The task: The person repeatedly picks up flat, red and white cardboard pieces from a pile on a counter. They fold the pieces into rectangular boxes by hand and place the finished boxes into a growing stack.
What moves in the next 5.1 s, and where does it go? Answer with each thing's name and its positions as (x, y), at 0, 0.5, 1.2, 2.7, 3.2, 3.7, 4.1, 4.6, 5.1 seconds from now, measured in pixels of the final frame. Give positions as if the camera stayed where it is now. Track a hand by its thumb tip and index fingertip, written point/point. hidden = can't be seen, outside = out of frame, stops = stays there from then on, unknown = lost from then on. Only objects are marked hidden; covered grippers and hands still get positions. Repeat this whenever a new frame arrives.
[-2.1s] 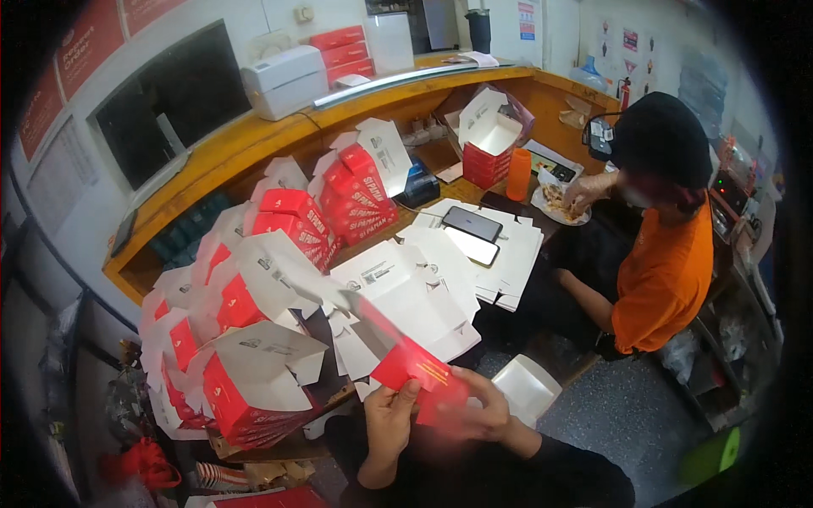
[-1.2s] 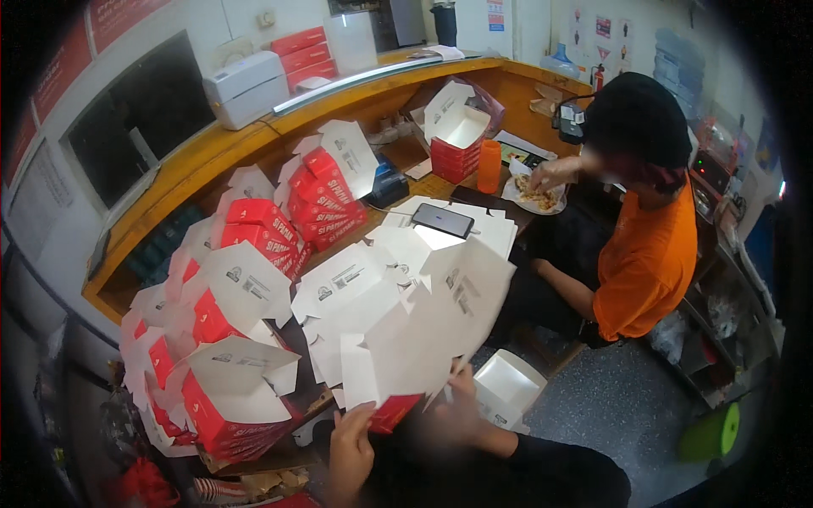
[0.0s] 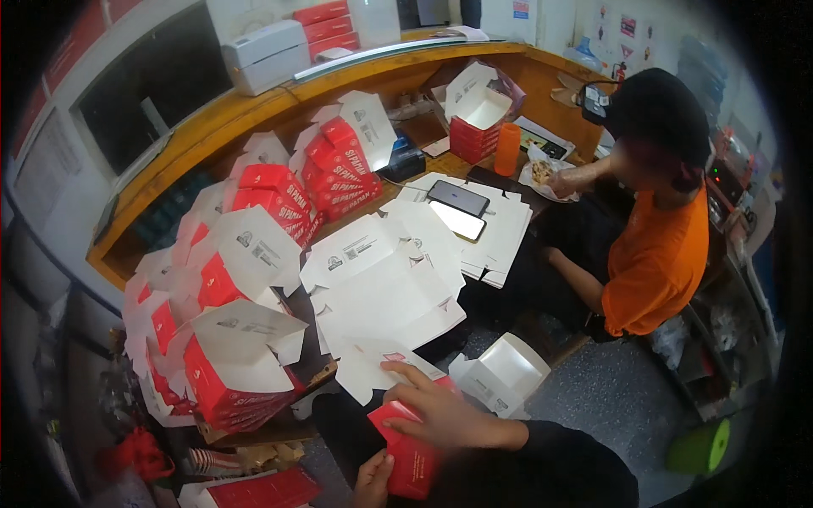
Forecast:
red and white cardboard box: (400, 413) (413, 420) (420, 414) (368, 369) (360, 338) (366, 347) (390, 317) (410, 311) (416, 315)
left hand: (389, 456)/(402, 445) (407, 476)/(421, 466) (417, 457)/(430, 435) (390, 401)/(360, 373) (363, 358)/(332, 329) (375, 341)/(371, 320) (421, 352)/(420, 338) (393, 358)/(401, 350) (420, 361)/(425, 350)
right hand: (390, 429)/(388, 408) (403, 441)/(399, 423) (476, 456)/(436, 403) (457, 425)/(449, 418) (432, 396)/(420, 385) (447, 394)/(420, 377) (441, 357)/(441, 335) (427, 382)/(423, 349) (429, 367)/(436, 355)

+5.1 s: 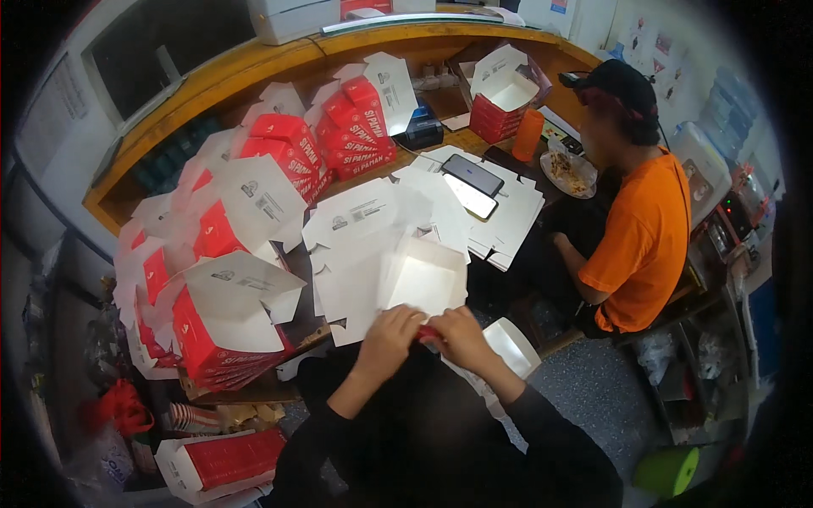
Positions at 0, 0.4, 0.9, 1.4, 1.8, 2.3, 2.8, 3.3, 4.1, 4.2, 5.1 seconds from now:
red and white cardboard box: (422, 286) (535, 251) (450, 178) (372, 162) stops
red and white cardboard box: (356, 254) (381, 262) (390, 308) (387, 289) (387, 274) (382, 263) (416, 274) (383, 265) (392, 295) (394, 291) (348, 262)
left hand: (417, 335)/(424, 323) (394, 327)/(399, 294) (400, 375)/(412, 352) (398, 363)/(408, 337) (402, 351)/(397, 323) (390, 325)/(394, 310) (396, 299)/(415, 272) (409, 295)/(429, 292) (394, 306)/(408, 300) (389, 303)/(404, 297) (404, 322)/(410, 314)
right hand: (425, 342)/(433, 331) (521, 304)/(530, 294) (441, 225)/(448, 214) (396, 289)/(391, 251) (451, 309)/(464, 292) (472, 299)/(487, 269) (458, 360)/(439, 345) (438, 383)/(445, 344) (433, 352)/(433, 330) (432, 353)/(431, 333) (416, 346)/(432, 315)

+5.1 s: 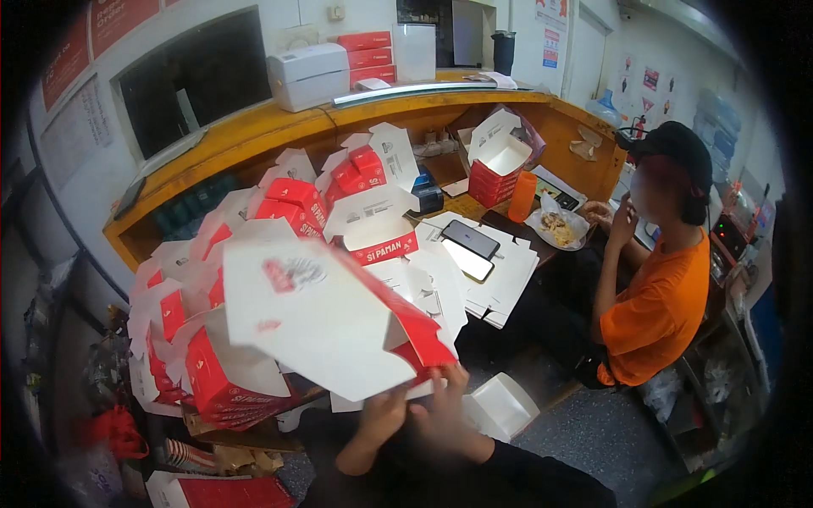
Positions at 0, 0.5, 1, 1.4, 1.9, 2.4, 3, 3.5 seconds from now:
red and white cardboard box: (356, 317) (394, 349) (388, 353) (452, 363) (410, 315) (397, 333) (378, 355) (397, 331)
left hand: (404, 374)/(409, 367) (375, 379)/(377, 382) (388, 377)/(387, 377) (412, 397)/(420, 362) (379, 385)/(373, 371) (361, 356)/(345, 332) (390, 373)/(386, 359) (380, 390)/(404, 380)
right hand: (415, 396)/(430, 367) (409, 375)/(414, 354) (411, 382)/(408, 369) (435, 398)/(480, 330) (485, 351)/(484, 319) (410, 411)/(409, 391) (426, 402)/(422, 382) (424, 414)/(420, 376)

